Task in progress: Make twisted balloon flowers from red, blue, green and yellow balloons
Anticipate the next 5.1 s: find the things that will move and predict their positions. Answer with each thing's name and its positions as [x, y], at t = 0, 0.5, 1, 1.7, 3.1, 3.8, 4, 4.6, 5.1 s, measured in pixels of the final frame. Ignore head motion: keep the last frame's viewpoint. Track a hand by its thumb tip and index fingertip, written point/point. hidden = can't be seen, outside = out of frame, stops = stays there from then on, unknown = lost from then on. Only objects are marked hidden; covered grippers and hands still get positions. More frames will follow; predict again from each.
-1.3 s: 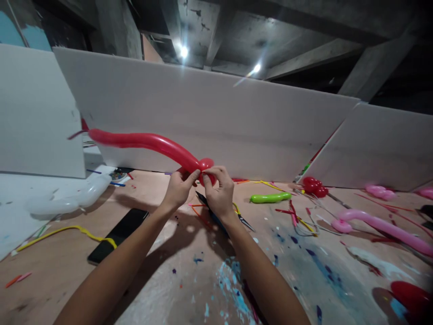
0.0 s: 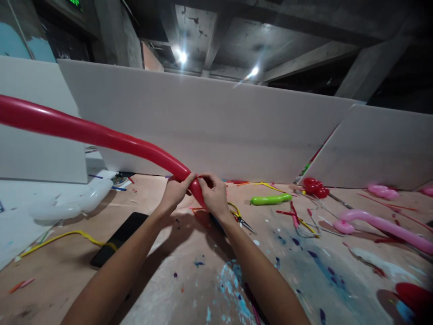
long red twisting balloon: [154, 154] [163, 168] [165, 170] [160, 170] [167, 142] [181, 135] [177, 135] [178, 135] [230, 168]
left hand: [196, 174]/[194, 181] [199, 174]/[198, 177] [197, 182]/[198, 179] [194, 184]/[189, 184] [192, 192]/[195, 184] [200, 184]/[200, 177] [197, 182]/[197, 178] [197, 187]/[199, 184] [201, 187]/[202, 178]
right hand: [200, 178]/[197, 178] [202, 179]/[199, 179] [202, 182]/[198, 180] [198, 189]/[197, 177] [198, 183]/[200, 185] [201, 180]/[202, 182] [200, 182]/[198, 182] [204, 184]/[208, 175] [234, 162]/[235, 165]

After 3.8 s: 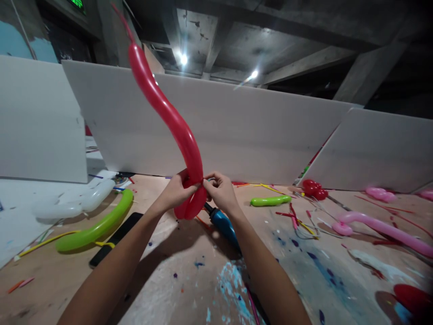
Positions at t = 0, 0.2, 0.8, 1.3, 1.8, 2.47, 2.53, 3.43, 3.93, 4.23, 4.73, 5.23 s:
long red twisting balloon: [183, 135] [178, 136] [179, 136] [230, 169] [197, 183] [196, 197] [196, 198] [191, 192] [194, 200] [195, 198] [195, 204] [195, 204]
left hand: [201, 184]/[200, 178] [197, 182]/[198, 178] [198, 187]/[199, 184] [201, 187]/[203, 178] [184, 169]/[182, 171] [186, 176]/[184, 184] [187, 176]/[185, 185] unknown
right hand: [202, 181]/[202, 182] [200, 182]/[199, 183] [205, 184]/[208, 175] [235, 163]/[235, 166] [220, 173]/[217, 174] [226, 172]/[216, 186] [225, 172]/[216, 187] [260, 166]/[249, 171] [240, 165]/[228, 180] [231, 168]/[226, 178] [225, 175]/[218, 190] [222, 175]/[220, 192]

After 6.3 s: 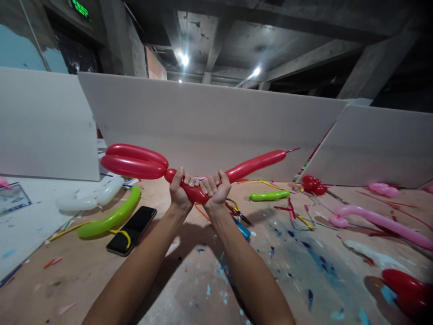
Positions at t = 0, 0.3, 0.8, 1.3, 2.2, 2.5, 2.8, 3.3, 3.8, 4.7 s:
long red twisting balloon: [195, 194] [195, 194] [199, 175] [198, 172] [202, 171] [202, 169] [200, 169] [199, 169] [200, 171] [207, 171]
left hand: [185, 168]/[183, 180] [184, 167]/[183, 179] [164, 158]/[168, 161] [192, 172]/[187, 158] [197, 170]/[195, 170] [198, 170]/[195, 169] [200, 174]/[192, 160] [199, 172]/[194, 167] unknown
right hand: [219, 169]/[219, 185] [219, 170]/[220, 185] [214, 164]/[213, 170] [209, 166]/[211, 177] [200, 171]/[204, 183] [206, 168]/[207, 180] [213, 163]/[214, 176] [207, 165]/[210, 177] [203, 169]/[204, 175] [208, 170]/[203, 162]

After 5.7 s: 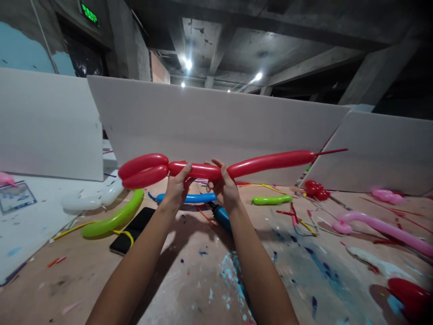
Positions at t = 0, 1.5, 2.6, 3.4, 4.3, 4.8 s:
long red twisting balloon: [212, 172] [226, 171] [230, 166] [205, 167] [210, 175] [211, 176]
left hand: [191, 164]/[187, 163] [190, 185]/[193, 180] [176, 162]/[174, 164] [191, 165]/[192, 166] [208, 173]/[211, 173] [204, 173]/[203, 176]
right hand: [223, 164]/[212, 161] [223, 168]/[222, 164] [236, 163]/[238, 163] [221, 170]/[221, 162] [211, 173]/[211, 173] [206, 177]/[210, 172]

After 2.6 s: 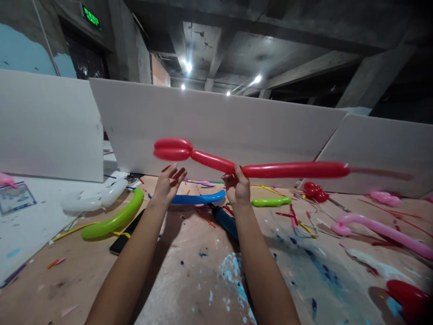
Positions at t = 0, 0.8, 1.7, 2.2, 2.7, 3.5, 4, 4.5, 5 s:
long red twisting balloon: [230, 168] [206, 168] [211, 176] [212, 178] [213, 180] [213, 178] [211, 186] [213, 184] [225, 176]
left hand: [177, 164]/[174, 165] [191, 167]/[193, 167] [208, 174]/[211, 174] [205, 174]/[203, 177] [204, 173]/[204, 179] [203, 179]/[198, 172] [193, 166]/[193, 172] [182, 163]/[183, 167] [164, 158]/[159, 155]
right hand: [236, 165]/[237, 165] [221, 171]/[221, 164] [211, 175]/[212, 174] [207, 179]/[210, 173] [207, 176]/[206, 178] [209, 175]/[209, 182] [200, 180]/[198, 173] [203, 180]/[199, 171] [217, 170]/[213, 167]

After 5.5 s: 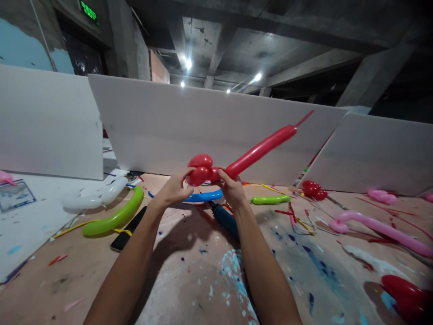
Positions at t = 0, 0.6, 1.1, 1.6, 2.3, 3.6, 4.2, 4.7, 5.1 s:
long red twisting balloon: [227, 172] [226, 174] [226, 178] [229, 180] [231, 181] [223, 183] [231, 174] [227, 178] [229, 183]
left hand: [192, 186]/[200, 171] [198, 182]/[200, 171] [201, 186]/[205, 171] [208, 194]/[214, 175] [206, 194]/[216, 178] [207, 197]/[206, 185] [204, 188]/[207, 173] [206, 191]/[217, 171] [205, 194]/[217, 182]
right hand: [219, 170]/[217, 168] [222, 172]/[217, 169] [229, 175]/[220, 173] [234, 176]/[220, 176] unknown

